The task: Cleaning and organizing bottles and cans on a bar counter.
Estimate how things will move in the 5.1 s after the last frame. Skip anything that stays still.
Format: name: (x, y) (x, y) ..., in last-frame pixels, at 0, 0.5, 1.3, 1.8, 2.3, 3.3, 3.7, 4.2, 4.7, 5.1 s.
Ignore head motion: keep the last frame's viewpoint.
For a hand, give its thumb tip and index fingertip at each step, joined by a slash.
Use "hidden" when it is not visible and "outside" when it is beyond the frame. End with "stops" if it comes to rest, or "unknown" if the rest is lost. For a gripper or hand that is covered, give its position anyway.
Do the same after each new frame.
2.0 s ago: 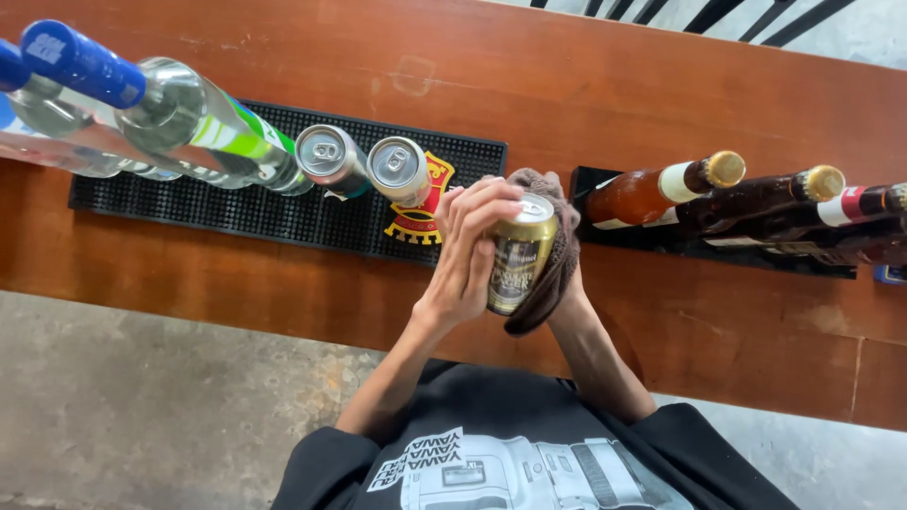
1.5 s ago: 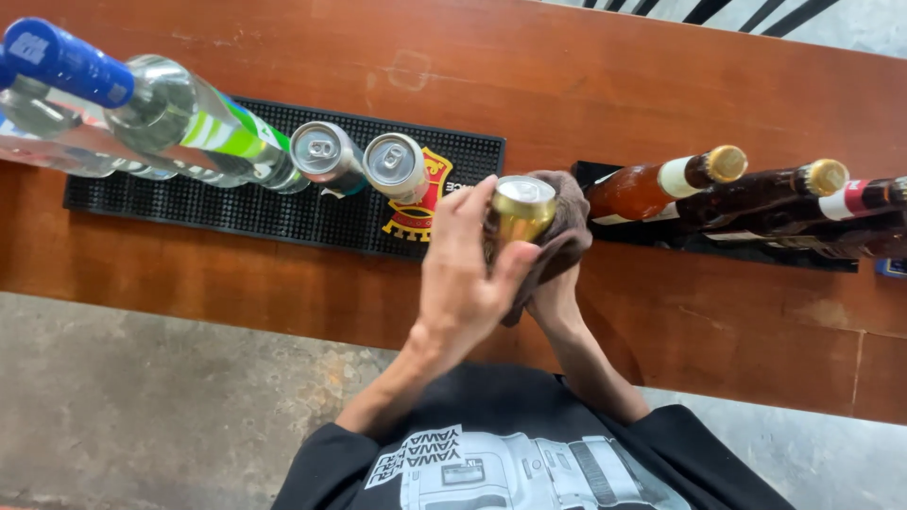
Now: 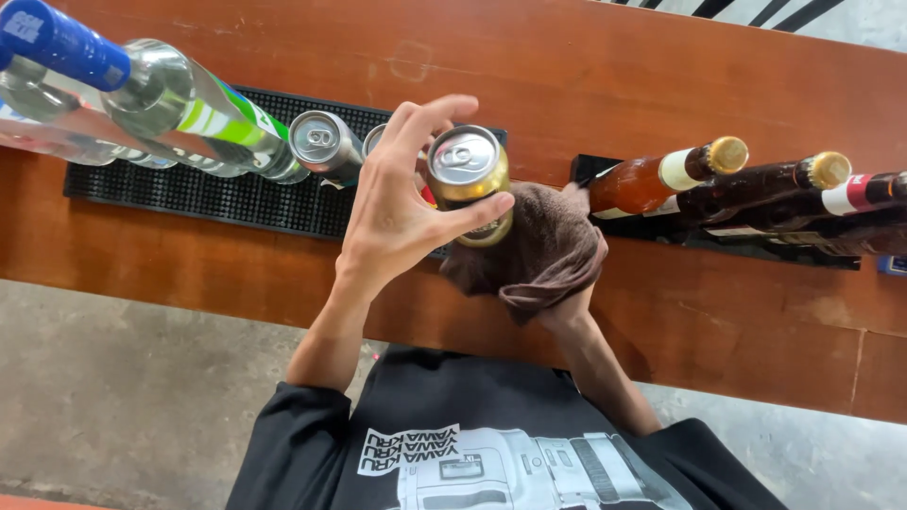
gold beer can: (471, 184) (514, 197) (472, 150) (437, 146) stops
cream white beer can: (376, 143) (376, 143) (376, 143) (368, 149) (360, 155) (470, 263) (483, 220) (490, 254) (498, 231) (502, 243)
brown cloth: (539, 252) (533, 268) (551, 287) (557, 286) (544, 275) (541, 268) (555, 245) (571, 260) (548, 256) (568, 276)
left hand: (509, 200)/(471, 112) (501, 241)/(511, 134) (497, 186)/(476, 121) (461, 213)/(459, 100) (409, 187)/(403, 128) (497, 254)/(499, 197) (506, 265)/(502, 183) (504, 261)/(511, 210) (502, 241)/(504, 186) (487, 249)/(492, 194)
right hand: (568, 218)/(533, 191) (554, 209)/(487, 212) (575, 238)/(527, 238) (496, 259)/(497, 221) (466, 266)/(481, 225) (467, 251)/(485, 187) (501, 251)/(526, 195) (546, 238)/(536, 202) (502, 282)/(558, 223) (538, 259)/(557, 223)

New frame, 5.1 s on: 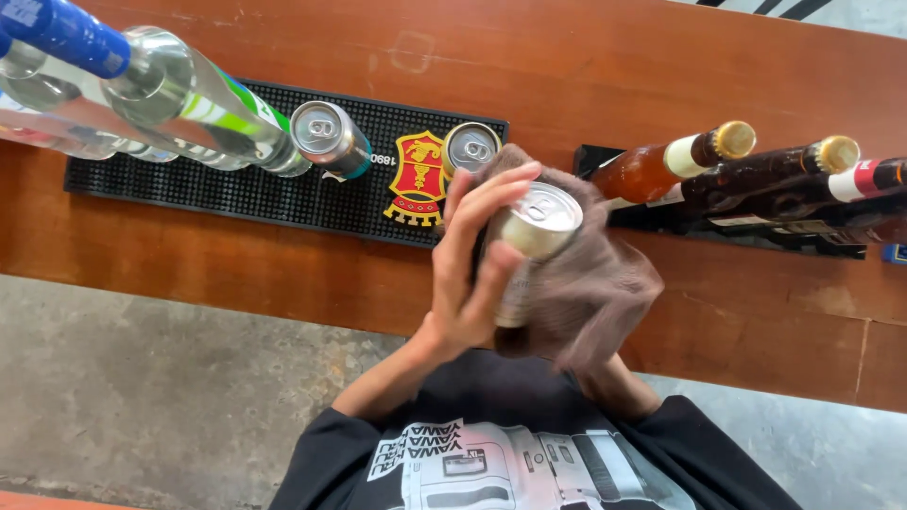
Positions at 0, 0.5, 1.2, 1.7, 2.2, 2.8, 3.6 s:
cream white beer can: (533, 244) (553, 256) (553, 274) (535, 262) (522, 245) (503, 248) (482, 267)
brown cloth: (587, 276) (603, 264) (613, 260) (587, 256) (565, 266) (545, 266) (524, 276)
left hand: (512, 250)/(517, 194) (559, 263)/(532, 168) (548, 298)/(555, 204) (536, 286)/(543, 202) (516, 257)/(514, 188) (503, 258)/(486, 206) (502, 283)/(461, 210)
right hand: (557, 259)/(576, 223) (593, 231)/(568, 202) (565, 197)/(575, 174) (543, 239)/(550, 203) (503, 253)/(528, 198) (472, 234)/(494, 212) (465, 260)/(467, 232)

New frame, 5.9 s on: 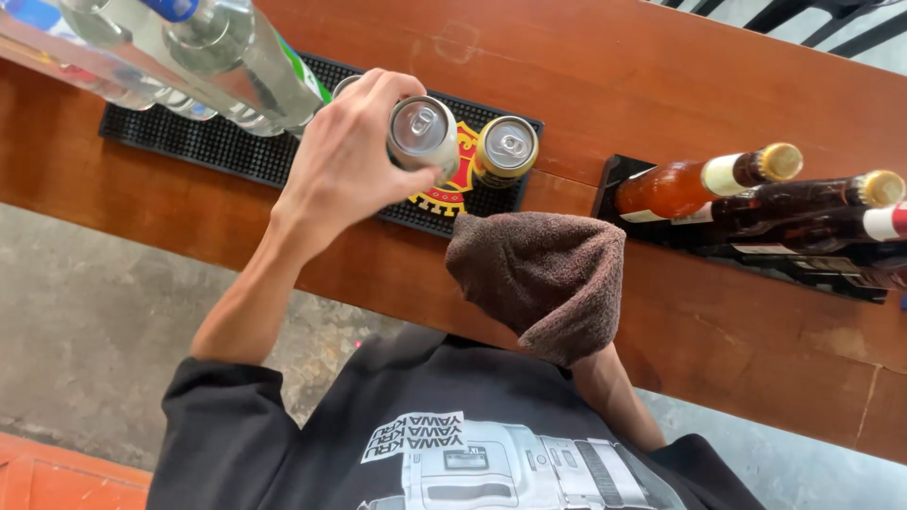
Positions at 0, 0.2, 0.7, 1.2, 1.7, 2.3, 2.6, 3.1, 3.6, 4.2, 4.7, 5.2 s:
silver and teal can: (347, 91) (347, 91) (347, 91) (347, 91) (371, 126) (461, 269) (500, 239) (526, 267) (539, 275) (542, 266) (573, 267) (554, 267)
brown cloth: (544, 278) (537, 278) (521, 283) (513, 285) (518, 285) (541, 282) (547, 261) (567, 267) (583, 270) (591, 264) (598, 275) (591, 251)
left hand: (432, 169)/(416, 96) (426, 159)/(423, 96) (439, 162)/(423, 91) (431, 165)/(445, 105) (359, 146)/(378, 74) (486, 284)/(497, 197) (493, 230)/(491, 183) (510, 226)/(541, 218) (535, 275)/(533, 214) (523, 244)/(535, 196) (571, 288)/(546, 213) (575, 294)/(542, 226)
right hand: (479, 274)/(473, 239) (469, 267)/(464, 229) (458, 284)/(450, 240) (448, 260)/(459, 258) (462, 272)/(457, 250) (477, 298)/(518, 220) (496, 256)/(525, 207) (518, 279)/(532, 236) (527, 262)/(544, 218) (571, 260)/(596, 222) (555, 237)/(562, 215) (562, 248)/(558, 219)

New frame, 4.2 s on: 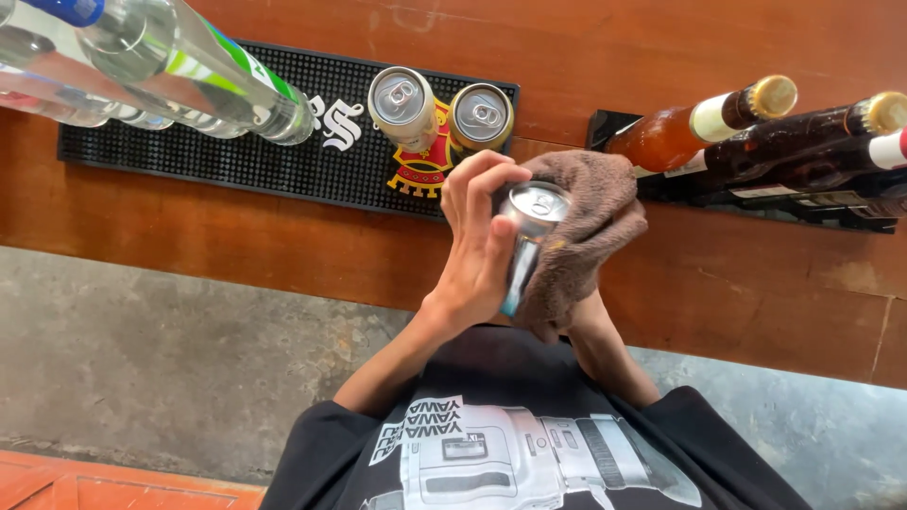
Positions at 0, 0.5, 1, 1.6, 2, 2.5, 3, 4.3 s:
silver and teal can: (529, 241) (558, 241) (538, 242) (546, 253) (543, 259) (439, 262) (324, 159) (350, 177)
brown cloth: (584, 234) (589, 246) (580, 221) (590, 248) (587, 252) (524, 260) (512, 266) (516, 269)
left hand: (505, 220)/(517, 167) (559, 262)/(528, 184) (564, 268)/(526, 199) (520, 214)/(549, 187) (544, 243)/(544, 187) (449, 252)/(423, 184) (361, 162)/(298, 119) (353, 202)/(346, 141)
right hand: (562, 231)/(587, 189) (541, 208)/(549, 185) (549, 219)/(545, 189) (546, 223)/(550, 181) (539, 230)/(544, 196) (450, 253)/(455, 211) (460, 259)/(455, 223) (491, 237)/(467, 212)

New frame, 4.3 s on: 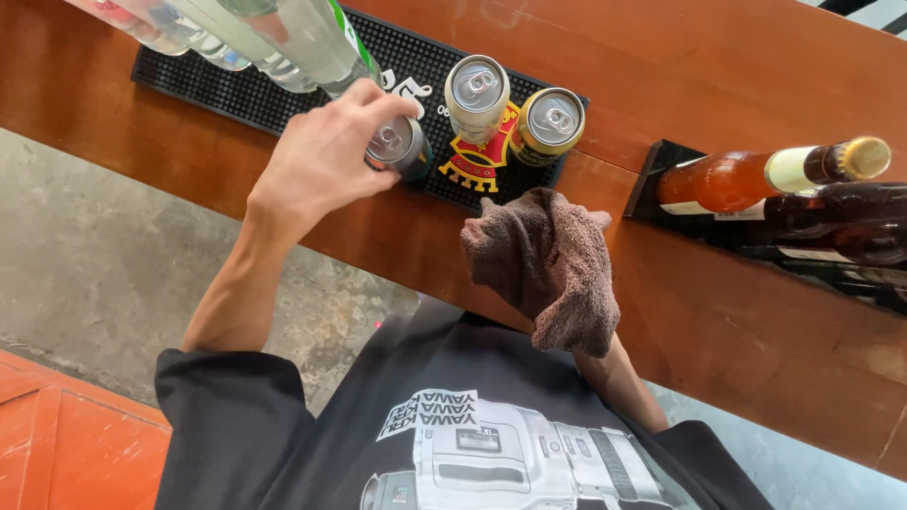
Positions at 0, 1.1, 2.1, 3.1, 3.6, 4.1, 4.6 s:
silver and teal can: (400, 147) (416, 95) stops
amber beer bottle with gold cap: (748, 178) (748, 178) (748, 178) (755, 164) (603, 198) (589, 212) (602, 226)
brown cloth: (547, 266) (550, 270) (563, 289) (637, 324) (679, 287) (636, 247) (606, 258)
left hand: (398, 174)/(401, 111) (383, 101)/(397, 61) (450, 167)/(456, 59) (818, 162)/(815, 105) (644, 221)/(631, 179) (652, 255)/(657, 192) (661, 261)/(655, 217)
right hand: (528, 230)/(506, 201) (492, 242)/(505, 216) (509, 239)/(504, 222) (585, 248)/(580, 265) (616, 244)/(631, 243) (572, 215)/(611, 190) (548, 201)/(586, 186)

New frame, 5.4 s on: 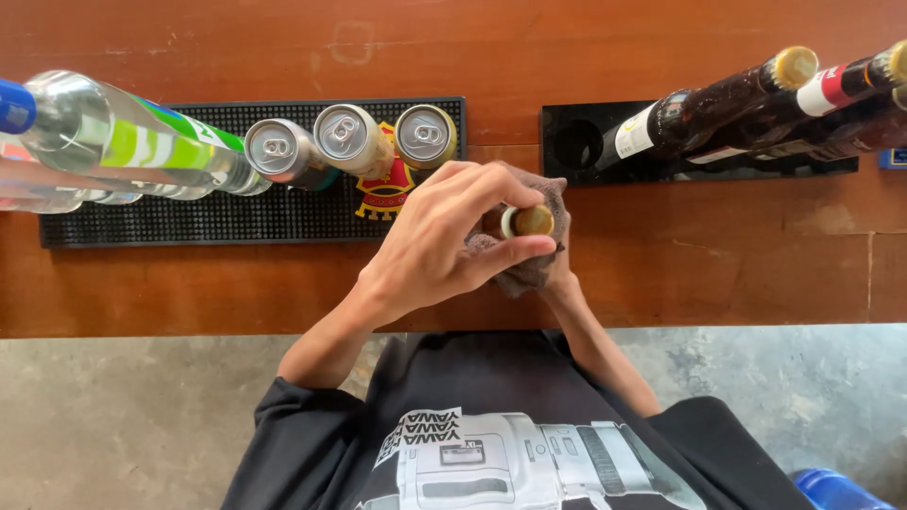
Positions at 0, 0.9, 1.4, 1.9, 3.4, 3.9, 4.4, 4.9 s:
amber beer bottle with gold cap: (510, 222) (519, 231) (503, 231) (498, 236) (487, 263) stops
brown cloth: (539, 238) (564, 228) (539, 215) (638, 224) (576, 218) (557, 218) (553, 148) (558, 144)
left hand: (547, 246)/(532, 205) (531, 245)/(543, 218) (504, 242)/(524, 225) (553, 274)/(526, 207) (526, 290)/(517, 250) (526, 291)/(516, 249) stops
right hand: (492, 225)/(504, 201) (489, 239)/(481, 213) (497, 237)/(506, 214) (644, 204)/(631, 171) (555, 223)/(570, 183) (540, 228)/(548, 182) (516, 158)/(571, 124) (535, 144)/(605, 128)

